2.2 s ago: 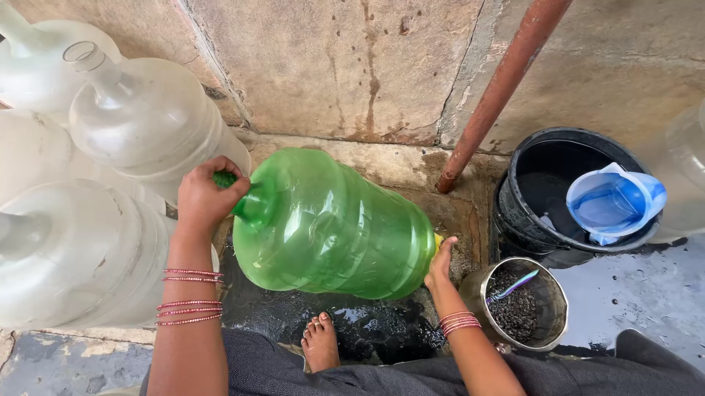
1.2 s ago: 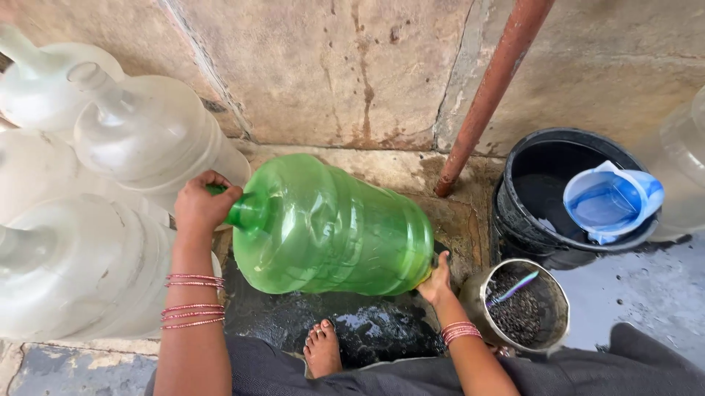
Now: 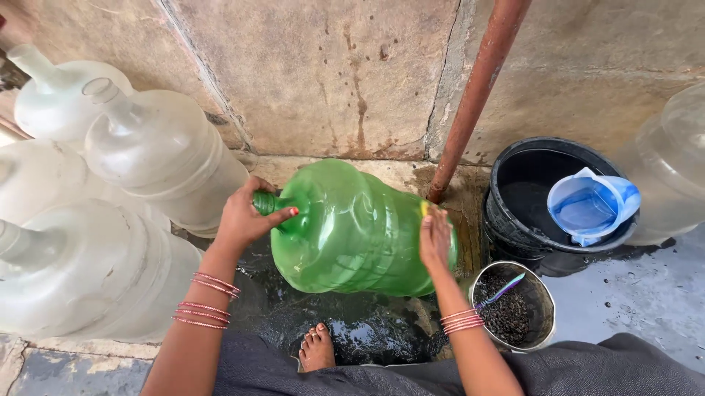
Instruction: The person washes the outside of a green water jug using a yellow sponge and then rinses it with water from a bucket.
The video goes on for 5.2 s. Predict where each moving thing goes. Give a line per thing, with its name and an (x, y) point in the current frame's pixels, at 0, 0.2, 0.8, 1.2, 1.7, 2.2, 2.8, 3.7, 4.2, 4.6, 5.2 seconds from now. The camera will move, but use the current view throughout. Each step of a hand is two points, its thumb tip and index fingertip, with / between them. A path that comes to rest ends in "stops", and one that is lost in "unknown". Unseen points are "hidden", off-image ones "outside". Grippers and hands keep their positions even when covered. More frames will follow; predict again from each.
green water jug: (355, 229) (361, 228) (349, 222) (353, 223) (349, 220) (344, 215) (349, 218) (337, 216) (339, 214) stops
yellow sponge: (425, 209) (387, 203) (423, 217) (391, 207) (369, 198) (359, 201) (330, 194) (359, 249) (385, 222) (438, 216) (384, 210)
left hand: (294, 215)/(267, 193) (294, 210)/(267, 197) (272, 208)/(251, 195) (271, 207)/(251, 198) (277, 204)/(251, 198) (289, 205)/(262, 191) (298, 206)/(279, 191) (271, 201)/(254, 192) (268, 203)/(252, 197) (264, 204)/(248, 195) (261, 203)/(247, 197)
right hand: (430, 215)/(427, 204) (390, 227)/(391, 198) (428, 224)/(426, 206) (394, 231)/(395, 204) (367, 238)/(370, 202) (348, 258)/(353, 209) (309, 252)/(323, 204) (341, 280)/(354, 252) (373, 254)/(386, 221) (437, 227)/(444, 211) (374, 241)/(384, 210)

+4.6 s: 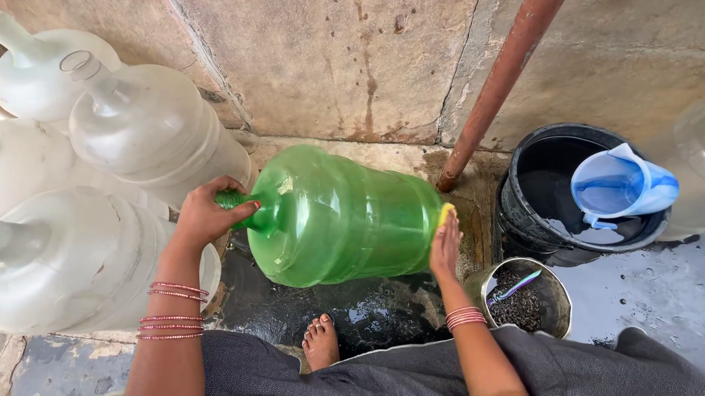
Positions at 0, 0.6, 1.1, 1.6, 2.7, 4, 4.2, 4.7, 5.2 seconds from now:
yellow sponge: (445, 215) (388, 211) (442, 247) (390, 201) (405, 204) (339, 245) (347, 232) (353, 223) (357, 214)
left hand: (256, 207)/(238, 196) (253, 204)/(238, 197) (244, 198)/(223, 201) (253, 199)/(224, 192) (265, 202)/(241, 186) (257, 194)/(229, 184) (261, 196)/(236, 185) (259, 192)/(237, 184) (248, 191)/(225, 191)
right hand: (443, 227)/(451, 209) (376, 245)/(387, 211) (464, 229)/(432, 229) (386, 223)/(386, 198) (406, 212)/(407, 190) (324, 282)/(336, 241) (333, 269)/(348, 227) (347, 265)/(354, 223) (353, 253)/(359, 213)

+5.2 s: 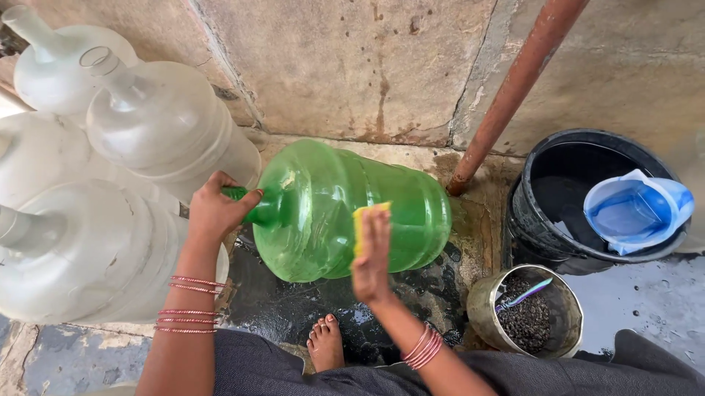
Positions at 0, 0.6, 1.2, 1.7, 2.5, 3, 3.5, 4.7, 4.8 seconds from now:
green water jug: (346, 211) (352, 216) (346, 210) (350, 213) (356, 224) (353, 231) (349, 236) (358, 228) (357, 228)
yellow sponge: (369, 220) (441, 257) (390, 221) (446, 234) (359, 214) (360, 193) (338, 177) (282, 251) (311, 265)
left hand: (259, 192)/(235, 191) (257, 198)/(234, 194) (256, 193)/(224, 191) (259, 199)/(229, 193) (268, 195)/(241, 189) (275, 196)/(249, 187) (295, 198)/(270, 180) (294, 193)/(272, 185) (290, 195)/(269, 187)
right hand: (364, 260)/(372, 219) (459, 234)/(436, 228) (377, 246)/(394, 216) (455, 223)/(445, 219) (362, 246)/(366, 207) (364, 215)/(367, 183) (332, 209)/(336, 175) (290, 295)/(274, 258) (333, 281)/(300, 266)

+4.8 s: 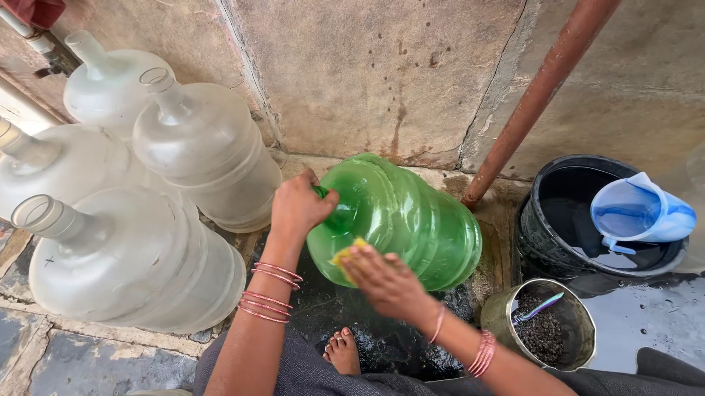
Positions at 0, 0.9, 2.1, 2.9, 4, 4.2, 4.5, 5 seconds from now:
green water jug: (392, 224) (385, 217) (383, 224) (383, 222) (391, 223) (384, 224) (379, 222) (377, 224)
yellow sponge: (350, 256) (428, 207) (424, 220) (420, 216) (413, 209) (417, 221) (469, 231) (441, 225)
left hand: (332, 192)/(312, 185) (316, 189)/(301, 185) (298, 197)/(284, 195) (296, 195)/(282, 196) (315, 193)/(284, 188) (307, 195)/(277, 190) (301, 192)/(278, 180) (296, 195)/(273, 187)
right hand: (369, 273)/(343, 256) (429, 223)/(435, 194) (425, 229)/(433, 206) (414, 236)/(416, 209) (423, 231)/(419, 198) (415, 240)/(421, 210) (467, 237)/(478, 221) (439, 240)/(451, 217)

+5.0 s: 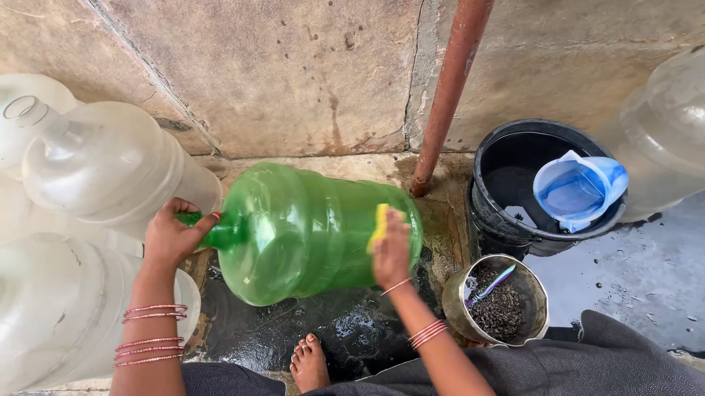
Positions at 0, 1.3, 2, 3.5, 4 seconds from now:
yellow sponge: (382, 224) (329, 238) (424, 232) (411, 216) (425, 230)
left hand: (216, 219)/(192, 213) (211, 221)/(192, 223) (204, 212)/(181, 224) (232, 213)/(200, 190) (230, 212)/(193, 181)
right hand: (381, 241)/(393, 214) (322, 273)/(331, 236) (428, 226)/(410, 226) (410, 223)/(418, 204) (434, 219)/(419, 219)

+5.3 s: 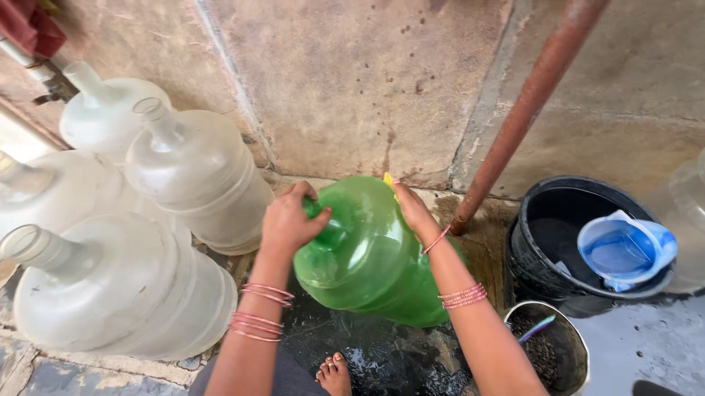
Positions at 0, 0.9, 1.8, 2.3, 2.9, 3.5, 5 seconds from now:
green water jug: (369, 247) (379, 254) (374, 243) (339, 247) (349, 235) (356, 247) (363, 229)
yellow sponge: (389, 181) (342, 268) (395, 242) (421, 244) (404, 241) (448, 250) (444, 274)
left hand: (327, 211)/(309, 198) (326, 194)/(322, 198) (297, 196)/(297, 197) (250, 198)/(252, 200) (260, 190)/(261, 194) (272, 204)/(251, 202) (296, 199)/(273, 181)
right hand: (395, 180)/(389, 181) (334, 313)/(333, 266) (392, 257)/(402, 221) (426, 250)/(426, 233) (402, 261)/(411, 231) (451, 246)/(447, 246) (454, 263)/(444, 260)

